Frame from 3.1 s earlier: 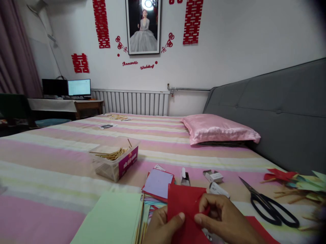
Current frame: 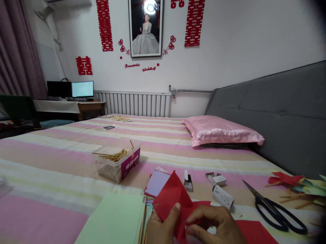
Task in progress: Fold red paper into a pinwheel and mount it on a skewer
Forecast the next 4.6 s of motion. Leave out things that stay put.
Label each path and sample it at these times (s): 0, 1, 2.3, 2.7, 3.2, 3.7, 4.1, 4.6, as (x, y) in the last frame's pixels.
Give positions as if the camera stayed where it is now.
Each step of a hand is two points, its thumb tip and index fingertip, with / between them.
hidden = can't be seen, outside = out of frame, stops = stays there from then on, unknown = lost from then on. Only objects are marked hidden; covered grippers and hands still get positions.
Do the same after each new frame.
red paper pinwheel sheet: (178, 207) (184, 204) (190, 214) (182, 195) (178, 203) (186, 205) stops
right hand: (186, 227)/(186, 228) (190, 209)/(199, 222) (203, 212)/(206, 216) (199, 211)/(189, 211) (200, 216)/(193, 208) (200, 226)/(198, 225) (198, 227)/(196, 227) (194, 221)/(191, 224)

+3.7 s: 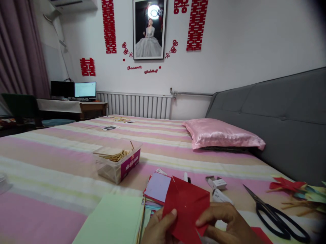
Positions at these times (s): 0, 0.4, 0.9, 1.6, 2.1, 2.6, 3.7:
red paper pinwheel sheet: (186, 207) (186, 209) (184, 208) (180, 203) outside hidden hidden
left hand: (180, 208)/(185, 207) (180, 205)/(186, 206) (178, 204)/(185, 202) (178, 208)/(179, 213) outside unknown
right hand: (200, 229)/(197, 228) (198, 230)/(195, 230) (193, 224)/(190, 227) (186, 222)/(182, 221) outside unknown

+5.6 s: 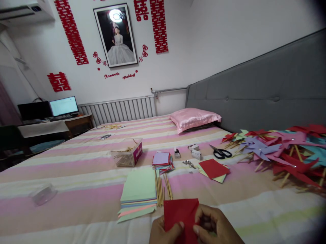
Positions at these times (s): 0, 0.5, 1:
right hand: (193, 229)/(200, 228) (195, 227)/(199, 225) (198, 236)/(200, 236)

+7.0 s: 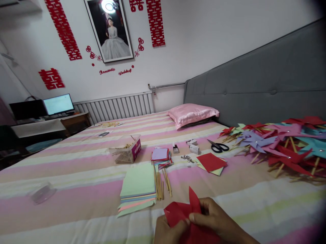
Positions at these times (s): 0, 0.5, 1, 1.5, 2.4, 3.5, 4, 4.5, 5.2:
red paper pinwheel sheet: (187, 218) (169, 211) (176, 207) (180, 205) (181, 206) (190, 220) (188, 219) (171, 211) (175, 206)
left hand: (189, 217)/(190, 221) (168, 203)/(169, 204) (175, 204)/(174, 212) (183, 206)/(181, 215) (181, 204)/(182, 204) (189, 217)/(188, 225) (189, 218)/(187, 224) (171, 204)/(168, 211) (176, 206)/(176, 212)
right hand: (189, 216)/(190, 218) (191, 224)/(182, 210) (182, 212)/(186, 223) (185, 205)/(193, 217) (187, 204)/(193, 191) (190, 219)/(199, 222) (188, 218)/(194, 220) (189, 234)/(176, 228) (180, 211)/(184, 221)

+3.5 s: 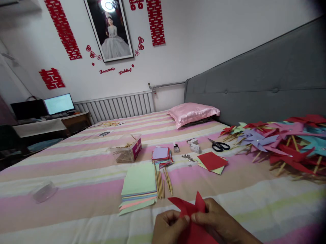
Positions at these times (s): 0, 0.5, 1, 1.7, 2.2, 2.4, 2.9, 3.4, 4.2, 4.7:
red paper pinwheel sheet: (191, 218) (190, 217) (173, 209) (176, 204) (179, 203) (179, 202) (181, 202) (175, 204) (168, 204) (175, 206)
left hand: (191, 215)/(189, 224) (191, 216)/(189, 222) (172, 203)/(169, 209) (177, 204)/(177, 210) (179, 205)/(181, 213) (179, 206)/(181, 214) (181, 206)/(182, 216) (175, 206)/(176, 215) (168, 204)/(168, 211) (171, 208)/(174, 213)
right hand: (192, 217)/(200, 221) (190, 216)/(195, 218) (191, 232)/(178, 226) (181, 210)/(186, 219) (183, 207)/(186, 216) (183, 208)/(187, 218) (184, 207)/(187, 218) (182, 210)/(187, 217) (187, 180)/(185, 179) (180, 204)/(171, 195)

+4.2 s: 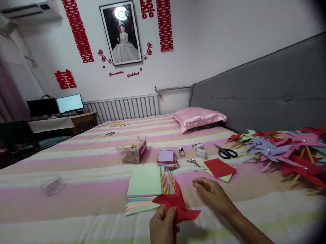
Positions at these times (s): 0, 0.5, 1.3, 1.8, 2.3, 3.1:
red paper pinwheel sheet: (177, 206) (184, 208) (177, 204) (176, 207) (175, 206) (177, 201)
left hand: (176, 206)/(176, 213) (180, 210)/(182, 216) (175, 207)/(176, 212) (174, 209)/(173, 216) (173, 208)/(173, 216) (176, 205)/(177, 213)
right hand: (195, 184)/(193, 183) (190, 207)/(180, 198) (192, 172)/(192, 169) (192, 174)/(193, 172) (193, 168)/(192, 169) (178, 207)/(179, 213)

